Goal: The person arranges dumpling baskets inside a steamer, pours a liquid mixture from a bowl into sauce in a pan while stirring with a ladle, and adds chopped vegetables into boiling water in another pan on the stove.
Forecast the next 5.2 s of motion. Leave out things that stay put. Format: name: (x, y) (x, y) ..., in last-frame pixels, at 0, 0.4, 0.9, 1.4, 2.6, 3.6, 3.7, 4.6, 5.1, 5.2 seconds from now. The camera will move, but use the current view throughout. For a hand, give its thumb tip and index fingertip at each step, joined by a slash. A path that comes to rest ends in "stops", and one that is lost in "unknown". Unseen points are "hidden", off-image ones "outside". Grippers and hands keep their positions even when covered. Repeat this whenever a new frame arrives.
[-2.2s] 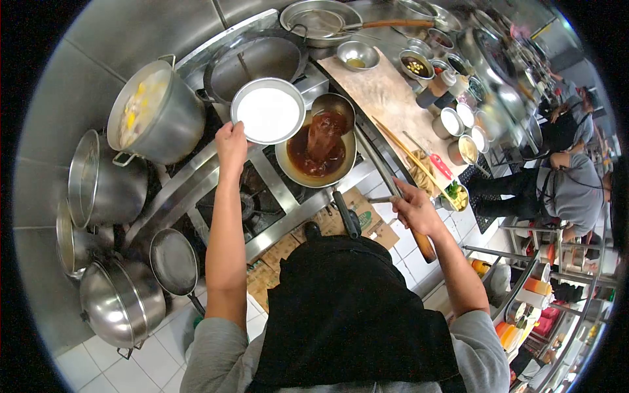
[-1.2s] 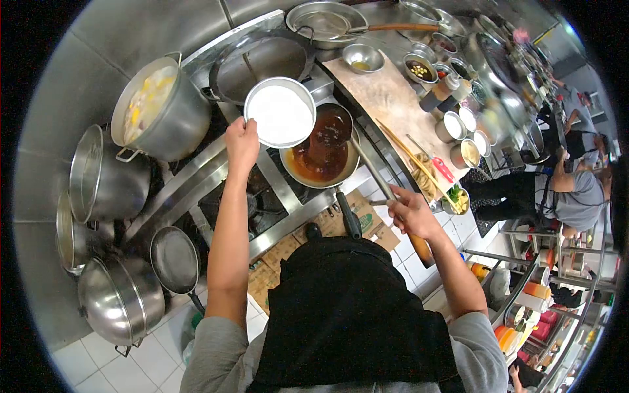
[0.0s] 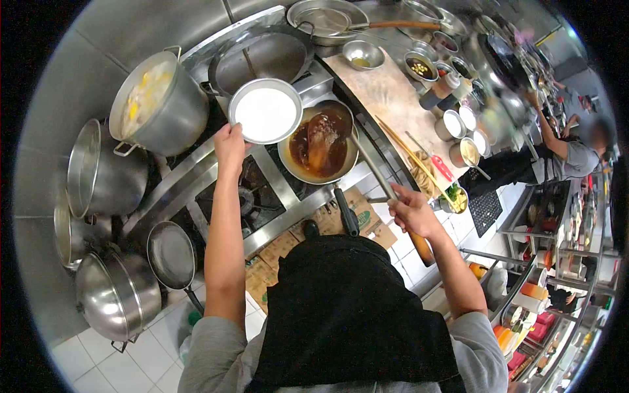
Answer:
metal bowl of white slurry: (265, 111) (256, 119) (250, 128) (248, 131) (269, 165) (270, 172) (271, 171) (267, 171) (268, 139) (278, 123)
steel ladle with light wooden handle: (372, 167) (375, 159) (354, 169) (355, 174) (366, 155) (367, 157) (370, 153) (388, 144) (372, 165) (375, 162)
left hand: (239, 123)/(246, 125) (232, 132)/(237, 132) (227, 141)/(233, 143) (224, 145)/(231, 148) (249, 192)/(251, 187) (251, 197)/(256, 192) (250, 196)/(255, 190) (245, 198)/(249, 193) (238, 162)/(242, 159) (244, 147)/(249, 145)
right hand: (391, 205)/(388, 186) (396, 206)/(396, 181) (374, 199)/(373, 181) (376, 203)/(372, 189) (392, 170)/(383, 162) (390, 170)/(382, 165) (393, 171)/(385, 163) (419, 175)/(407, 155) (399, 200)/(395, 178) (400, 204)/(398, 180)

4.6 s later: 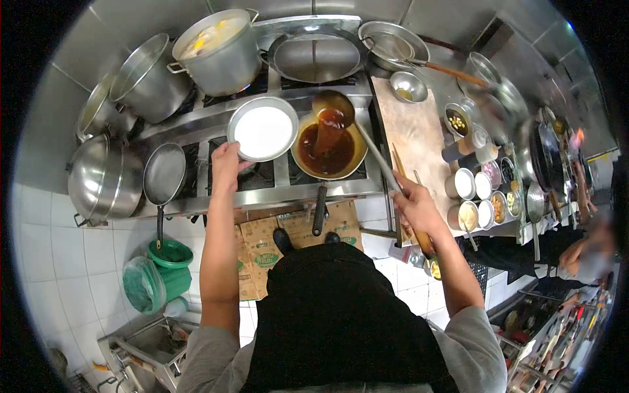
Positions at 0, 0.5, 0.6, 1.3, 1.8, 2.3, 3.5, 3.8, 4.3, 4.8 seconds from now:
metal bowl of white slurry: (262, 129) (275, 104) (289, 96) (423, 135) (424, 139) (424, 139) (419, 126) (361, 105) (307, 100) (313, 92)
steel ladle with light wooden handle: (376, 155) (360, 175) (363, 172) (359, 157) (364, 165) (374, 154) (372, 175) (363, 178) (373, 176) (362, 176)
left hand: (236, 142)/(243, 143) (245, 112)/(251, 113) (256, 103)/(262, 105) (409, 138)/(406, 135) (415, 145)/(407, 139) (282, 210)/(284, 213) (402, 127)/(401, 128) (335, 102)/(335, 105) (284, 102)/(286, 103) (287, 92)/(283, 95)
right hand: (393, 196)/(392, 175) (371, 220)/(376, 196) (369, 222)/(376, 198) (382, 215)/(385, 195) (377, 200)/(374, 193) (390, 198)/(392, 180) (380, 206)/(383, 184) (368, 205)/(368, 192) (375, 207)/(381, 192) (361, 203)/(368, 187)

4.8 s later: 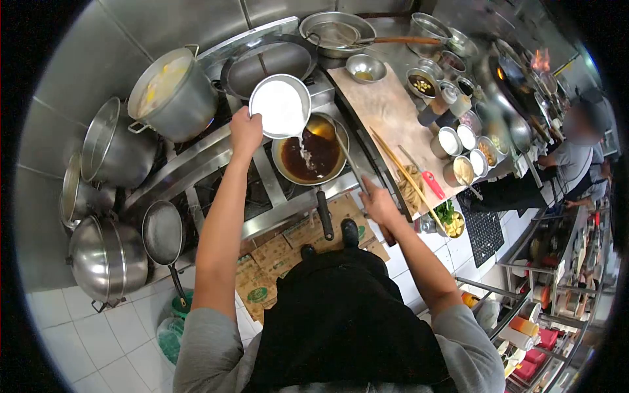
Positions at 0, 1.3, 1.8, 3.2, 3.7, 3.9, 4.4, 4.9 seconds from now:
metal bowl of white slurry: (280, 106) (286, 102) (374, 96) (398, 116) stops
steel ladle with light wooden handle: (354, 169) (344, 178) (355, 172) (350, 158) hidden hidden hidden hidden
left hand: (255, 115)/(252, 119) (263, 117)/(268, 115) (355, 105)/(355, 103) (262, 303)/(262, 306) (248, 358)/(256, 359) outside unknown
right hand: (362, 195)/(363, 178) (356, 207)/(354, 191) (372, 197)/(368, 184) (381, 164)/(367, 149) (195, 296)/(182, 288) (215, 334)/(212, 324) outside outside

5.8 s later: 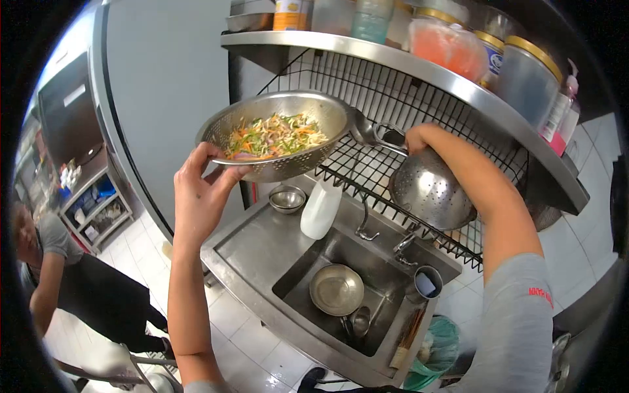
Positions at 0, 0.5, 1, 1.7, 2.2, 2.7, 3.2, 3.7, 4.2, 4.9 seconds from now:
steel colander of shredded vegetables: (276, 136) (259, 142) (272, 137) (378, 126) (354, 142) stops
steel ladle with dark wooden handle: (388, 145) (385, 145) (385, 102) (319, 121) outside outside outside outside hidden hidden
left hand: (247, 166)/(224, 163) (234, 174)/(214, 171) (251, 165)/(229, 155) (322, 160)/(309, 144) unknown
right hand: (417, 157)/(417, 151) (403, 159)/(404, 150) (392, 121)/(397, 123) (290, 151)/(273, 138) unknown

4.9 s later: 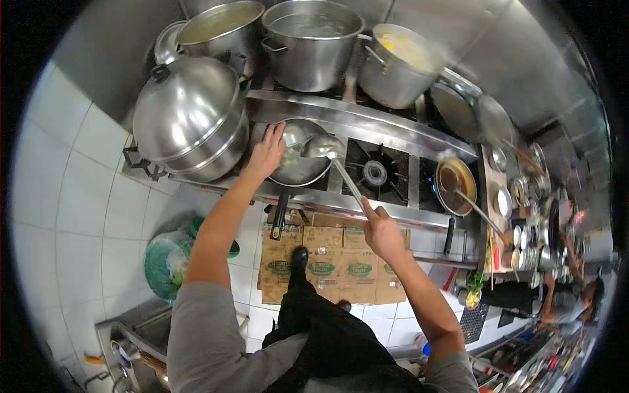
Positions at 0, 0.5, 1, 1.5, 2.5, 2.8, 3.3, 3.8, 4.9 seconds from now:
steel ladle with dark wooden handle: (348, 182) (352, 181) (312, 241) (198, 337) (344, 185) (333, 183) (342, 198) (246, 325) (392, 341)
steel bowl for chopped green vegetables: (295, 145) (285, 154) (227, 207) (162, 314) (289, 142) (285, 135) (231, 130) outside hidden
left hand: (277, 146)/(278, 143) (271, 153)/(269, 149) (211, 211)/(215, 216) (152, 317)/(158, 317) (274, 134)/(269, 135) (272, 130)/(268, 130) (215, 145)/(216, 147) outside (285, 347)/(287, 338)
right hand: (371, 229)/(367, 201) (370, 215)/(365, 189) (345, 271)/(334, 248) (245, 361)/(221, 347) (366, 225)/(362, 199) (359, 219)/(353, 196) (356, 230)/(352, 210) (273, 339)/(272, 333) (390, 342)/(387, 345)

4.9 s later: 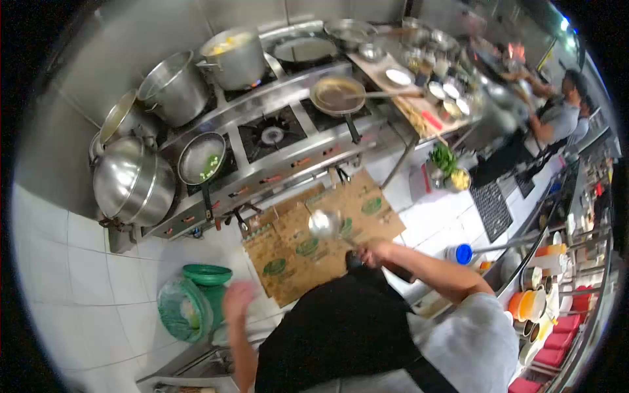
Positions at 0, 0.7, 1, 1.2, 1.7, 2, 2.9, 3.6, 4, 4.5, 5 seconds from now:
steel ladle with dark wooden handle: (356, 246) (352, 61) (392, 89) (414, 94) (432, 87) (433, 87) (439, 83) (448, 89) (435, 86) (439, 89) (425, 73)
metal seasoning spoon: hidden (465, 109) (461, 109) (462, 104) (476, 90) (463, 78) (482, 90) (490, 84) (471, 94) (480, 84) (473, 106)
left hand: (240, 292)/(243, 286) (351, 73)/(351, 83) (389, 95)/(385, 100) (413, 99)/(410, 103) (435, 90)/(434, 95) (434, 91)/(434, 96) (440, 86)/(441, 91) (448, 92)/(448, 96) (437, 90)/(437, 94) (440, 92)/(440, 97) (425, 78)/(428, 83)
right hand: (353, 248)/(354, 252) (444, 132)/(441, 135) (464, 116)/(462, 119) (463, 108)/(459, 112) (482, 103)/(475, 102) (462, 88)/(459, 90) (484, 101)/(481, 103) (498, 96)/(493, 96) (471, 107)/(468, 110) (489, 95)/(484, 96) (475, 119)/(474, 123)

